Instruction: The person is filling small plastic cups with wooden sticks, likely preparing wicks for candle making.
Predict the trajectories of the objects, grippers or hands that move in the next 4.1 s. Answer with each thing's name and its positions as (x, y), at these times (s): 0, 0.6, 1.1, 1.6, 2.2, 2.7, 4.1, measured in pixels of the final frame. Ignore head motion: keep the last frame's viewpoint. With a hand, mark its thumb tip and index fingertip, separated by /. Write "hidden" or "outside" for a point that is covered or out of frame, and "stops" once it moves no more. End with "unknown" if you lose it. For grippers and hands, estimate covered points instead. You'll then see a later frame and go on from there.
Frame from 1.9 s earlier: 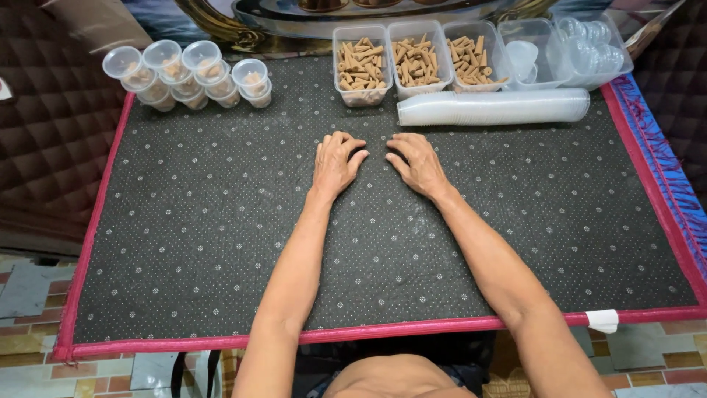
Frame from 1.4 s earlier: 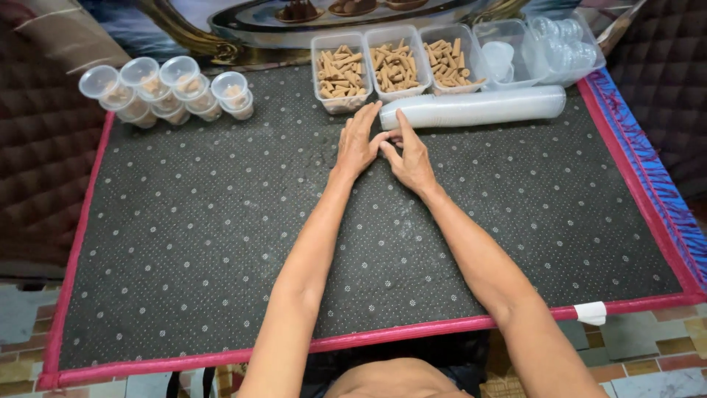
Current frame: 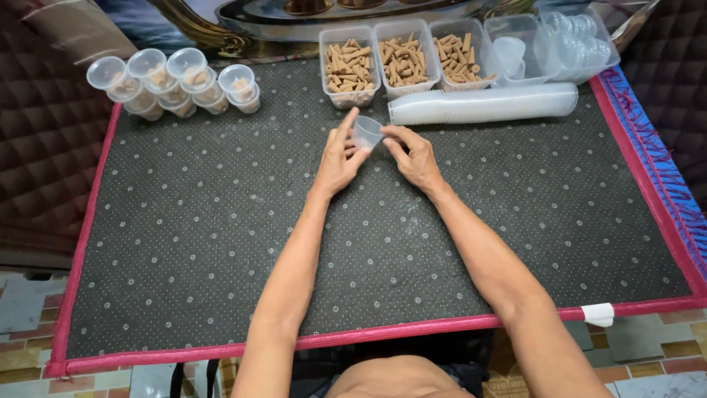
left hand: (367, 150)/(353, 108) (377, 147)/(372, 148) (372, 152)/(359, 118) stops
right hand: (383, 139)/(378, 125) (378, 147)/(385, 117) (378, 149)/(388, 119) (376, 150)/(384, 123) (390, 139)/(389, 120) (453, 67)/(463, 50) (390, 128)/(383, 119)

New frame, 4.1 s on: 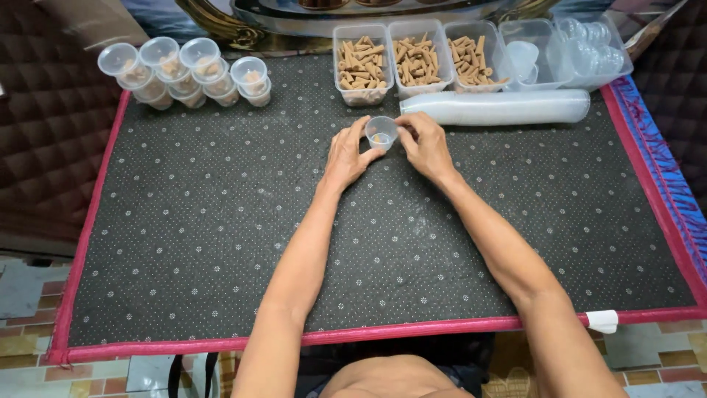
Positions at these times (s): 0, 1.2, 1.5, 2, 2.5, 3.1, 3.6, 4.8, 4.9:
short brown stick: hidden hidden hidden hidden hidden (462, 60) (384, 137) stops
right hand: (399, 129)/(393, 120) (391, 144)/(392, 126) (392, 145)/(392, 126) (473, 65)/(474, 57) (483, 77)/(492, 62) (478, 65)/(465, 68) (396, 127)/(397, 122) (390, 145)/(394, 125) (390, 145)/(394, 125)

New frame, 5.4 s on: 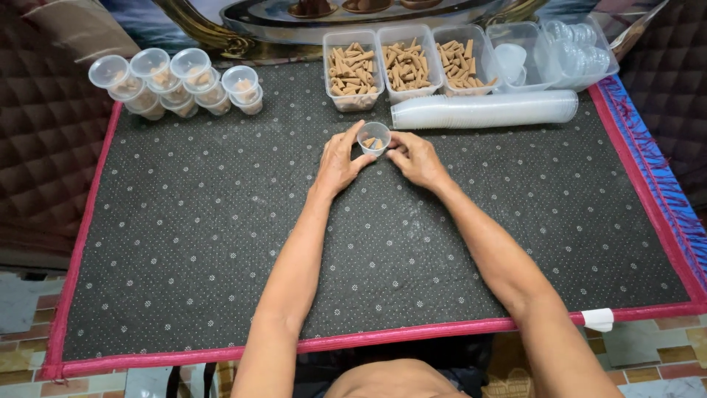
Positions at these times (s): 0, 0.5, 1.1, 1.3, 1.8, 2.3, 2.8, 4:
small clear plastic cup: (373, 139) (371, 139) (372, 139) (373, 138) (374, 139) (373, 140) (373, 141) (343, 128)
tapered brown stick: hidden hidden (395, 68) (407, 67) (373, 139) stops
left hand: (374, 162)/(362, 124) (373, 162)/(362, 121) (373, 161)/(362, 121) (374, 160)/(363, 121) (375, 161)/(364, 124) (371, 160)/(361, 122) (375, 162)/(361, 124) (349, 147)/(329, 115)
right hand: (387, 153)/(384, 135) (398, 69)/(399, 64) (396, 74)/(399, 72) (407, 70)/(409, 62) (392, 128)/(390, 121) (383, 158)/(386, 127) (382, 154)/(383, 135) (362, 74)/(362, 67)

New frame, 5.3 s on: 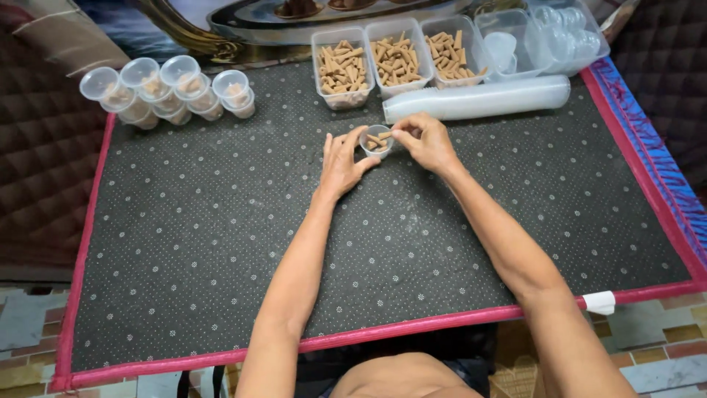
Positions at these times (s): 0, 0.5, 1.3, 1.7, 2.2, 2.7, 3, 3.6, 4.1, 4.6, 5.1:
left hand: (381, 163)/(367, 127) (377, 161)/(363, 124) (373, 154)/(359, 121) stops
right hand: (392, 134)/(394, 128) (396, 137)/(390, 119) (375, 151)/(380, 124) (375, 152)/(380, 129) (374, 151)/(379, 129) (432, 106)/(429, 95) (501, 43)/(515, 38) (499, 63)/(509, 56) (499, 60)/(501, 57) (495, 61)/(500, 43) (501, 65)/(494, 50)

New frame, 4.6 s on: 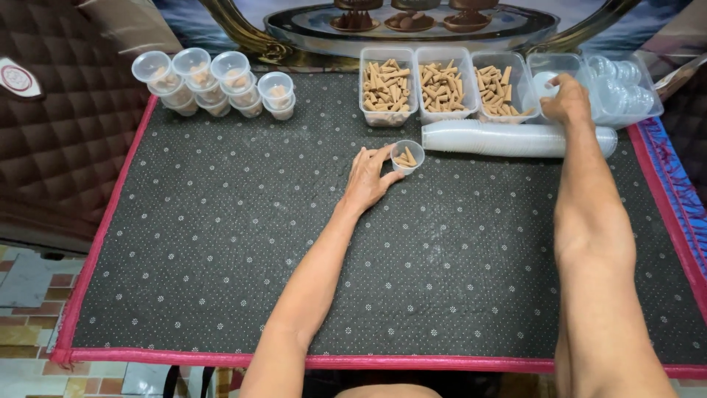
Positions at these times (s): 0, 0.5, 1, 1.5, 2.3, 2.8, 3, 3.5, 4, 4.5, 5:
clear round plastic lid: hidden (546, 86) (516, 90) (415, 138) (404, 140) (404, 143) (403, 144) (403, 141) (406, 149) (404, 137) (404, 140)
clear round plastic lid: hidden (546, 85) (519, 89) (422, 138) (451, 110) (577, 79) (570, 82) (549, 91) stops
left hand: (403, 177)/(397, 145) (403, 177)/(397, 145) (400, 177)/(391, 138) (400, 148)/(400, 133) (388, 145)/(385, 134) (389, 150)/(385, 134) (388, 150)/(383, 135) (387, 143)/(383, 128) (392, 145)/(389, 131) (390, 141)/(384, 126) (396, 143)/(387, 122)
right hand: (543, 103)/(550, 85) (547, 108)/(542, 91) (521, 85)/(525, 92) (423, 131)/(419, 142) (468, 112)/(464, 109) (595, 94)/(598, 81) (569, 82)/(576, 79) (421, 131)/(420, 113) (412, 138)/(409, 133) (417, 133)/(414, 127) (415, 132)/(410, 126)

